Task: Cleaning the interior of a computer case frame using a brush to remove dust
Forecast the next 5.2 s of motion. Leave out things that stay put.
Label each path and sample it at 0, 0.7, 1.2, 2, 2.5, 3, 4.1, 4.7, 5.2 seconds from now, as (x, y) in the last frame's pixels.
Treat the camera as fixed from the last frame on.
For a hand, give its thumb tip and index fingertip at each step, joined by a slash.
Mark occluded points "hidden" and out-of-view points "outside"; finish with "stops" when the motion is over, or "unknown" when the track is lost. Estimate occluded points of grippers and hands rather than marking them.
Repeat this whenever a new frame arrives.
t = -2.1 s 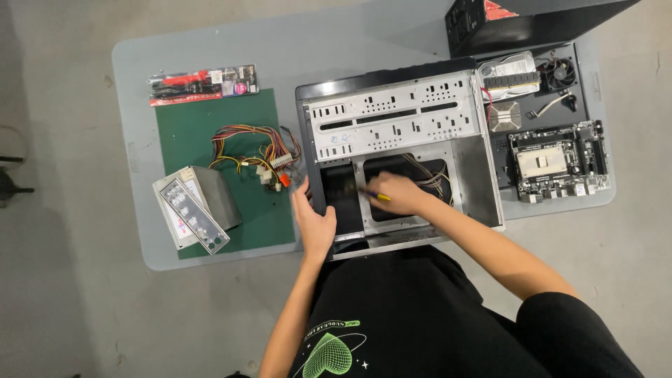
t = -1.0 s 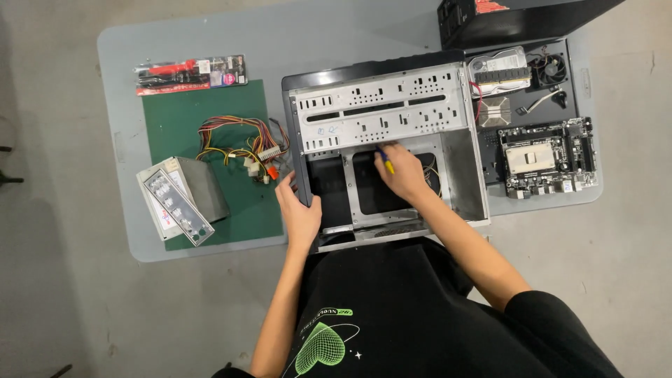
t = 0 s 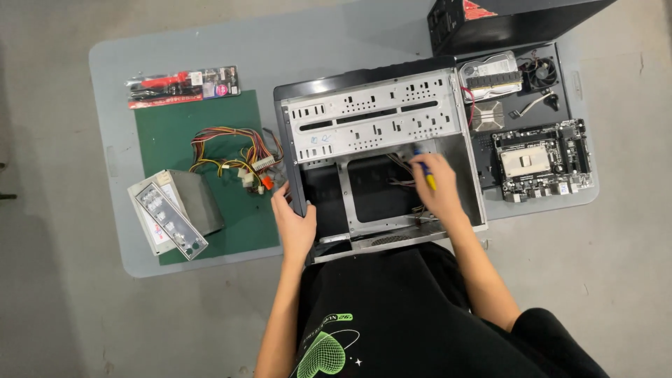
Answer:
brush with blue and yellow handle: (424, 168) (431, 162) (429, 159) (403, 171) (403, 171) (384, 176) (358, 181) (359, 183) (421, 189)
left hand: (306, 206)/(288, 183) (313, 179)/(289, 145) (313, 175)/(292, 142) (314, 175)/(292, 143) (314, 175)/(292, 143) (314, 176)/(292, 144) (316, 175)/(293, 143) (310, 175)/(275, 142) (300, 167)/(275, 134)
right hand: (415, 166)/(410, 162) (424, 163)/(423, 151) (423, 158)/(421, 149) (398, 174)/(394, 167) (401, 175)/(398, 166) (383, 183)/(380, 174) (359, 188)/(356, 188) (356, 187)/(351, 185) (408, 180)/(418, 192)

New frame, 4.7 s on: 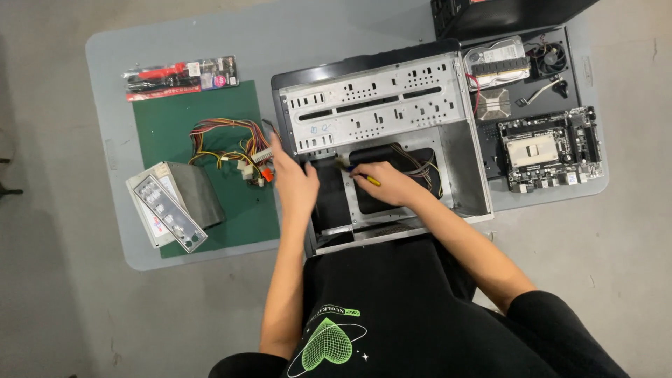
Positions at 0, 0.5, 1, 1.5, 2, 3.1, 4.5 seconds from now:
open computer case frame: (380, 146) (376, 146) (377, 144) (369, 132) (369, 112) (393, 122) (391, 120)
brush with blue and yellow handle: (358, 172) (423, 178) (489, 153) (490, 158) (493, 157) (461, 193) (386, 167)
left hand: (307, 165)/(270, 130) (297, 156)/(272, 123) (296, 159)/(273, 122) (288, 163)/(261, 120) (276, 150)/(245, 116) (283, 152)/(263, 123) (288, 154)/(264, 127)
right hand: (356, 177)/(350, 175) (409, 169)/(419, 181) (457, 164)/(481, 163) (472, 146)/(480, 143) (481, 131)/(481, 139) (467, 188)/(431, 169) (382, 178)/(394, 180)

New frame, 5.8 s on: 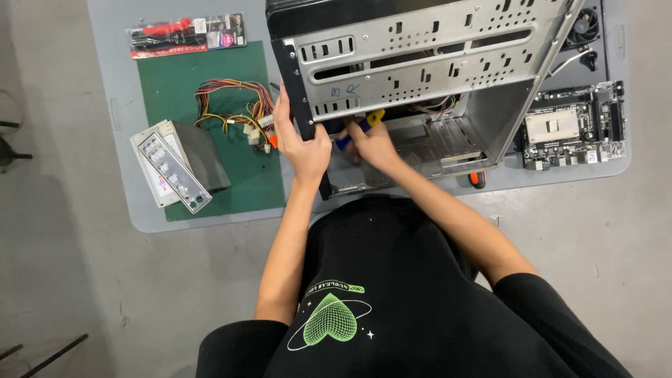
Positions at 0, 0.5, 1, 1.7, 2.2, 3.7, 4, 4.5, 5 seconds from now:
brush with blue and yellow handle: (355, 132) (349, 134) (348, 133) (344, 147) (355, 139) (398, 112) (392, 116) (454, 102) (410, 123)
right hand: (347, 125)/(346, 137) (341, 129)/(338, 140) (333, 125)/(333, 130) (337, 149)/(332, 138) (338, 131)/(337, 125) (389, 110)/(398, 105) (389, 111)/(392, 110) (424, 83)/(415, 83) (389, 111)/(389, 113)

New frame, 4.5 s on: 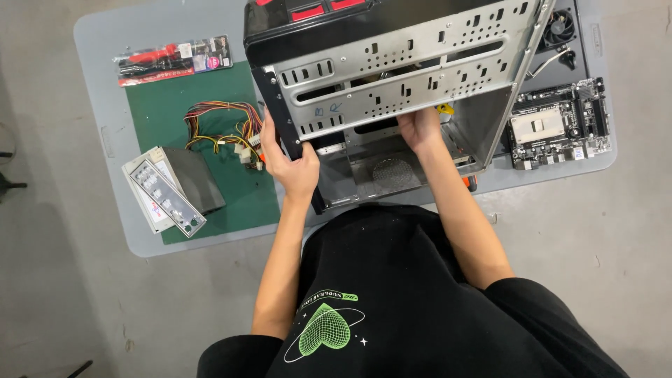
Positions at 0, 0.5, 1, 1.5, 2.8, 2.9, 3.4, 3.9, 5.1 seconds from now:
brush with blue and yellow handle: (439, 108) (397, 132) (361, 157) (366, 161) stops
right hand: (409, 92)/(399, 91) (376, 122)/(375, 123) (353, 160)/(360, 153) (357, 166)/(357, 155) stops

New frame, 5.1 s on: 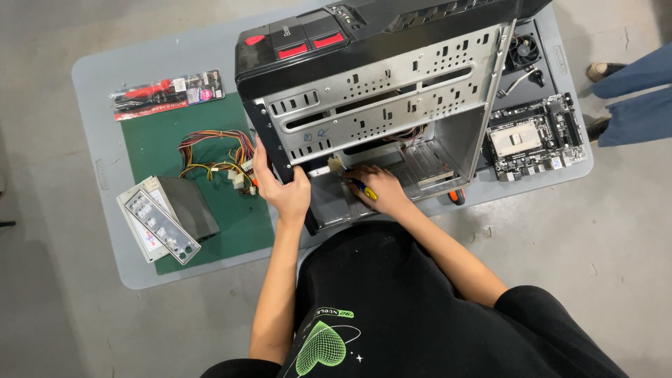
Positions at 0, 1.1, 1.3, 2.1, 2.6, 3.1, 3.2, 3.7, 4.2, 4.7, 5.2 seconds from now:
brush with blue and yellow handle: (355, 182) (367, 177) (393, 169) (357, 178) (352, 181) (360, 180) (360, 176) (426, 176) (502, 150) (483, 148) (480, 143)
right hand: (348, 185)/(345, 176) (359, 185)/(362, 174) (385, 174)/(388, 164) (356, 181)/(348, 168) (357, 190)/(349, 182) (358, 187)/(337, 176) (358, 177)/(338, 165) (413, 171)/(402, 168) (480, 140)/(501, 131) (461, 135)/(476, 135) (476, 122)/(476, 131)

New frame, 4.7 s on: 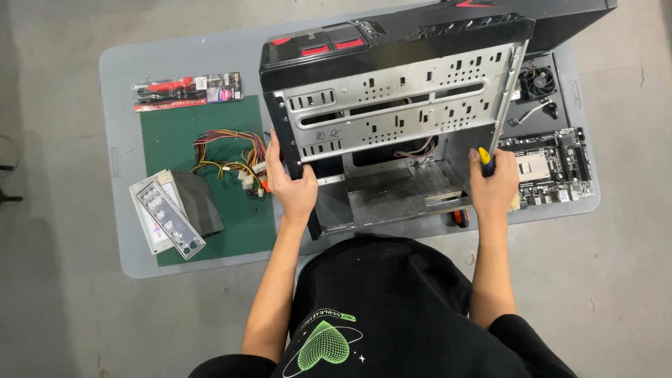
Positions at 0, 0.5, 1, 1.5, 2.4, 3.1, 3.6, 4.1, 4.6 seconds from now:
open computer case frame: (391, 122) (390, 120) (390, 122) (385, 124) (387, 150) (373, 161) (369, 166) stops
brush with blue and yellow handle: (490, 168) (488, 164) (489, 166) (488, 167) (489, 189) (477, 184) (474, 183) (470, 180) (468, 178)
left hand: (295, 162)/(273, 133) (294, 159)/(270, 130) (295, 161)/(271, 131) (296, 162)/(271, 130) (292, 175)/(270, 140) stops
right hand: (469, 153)/(485, 155) (485, 143)/(485, 151) (485, 145)/(483, 151) (485, 144)/(483, 150) (481, 170)/(482, 176) (467, 175)/(471, 170) (466, 179)/(471, 166) stops

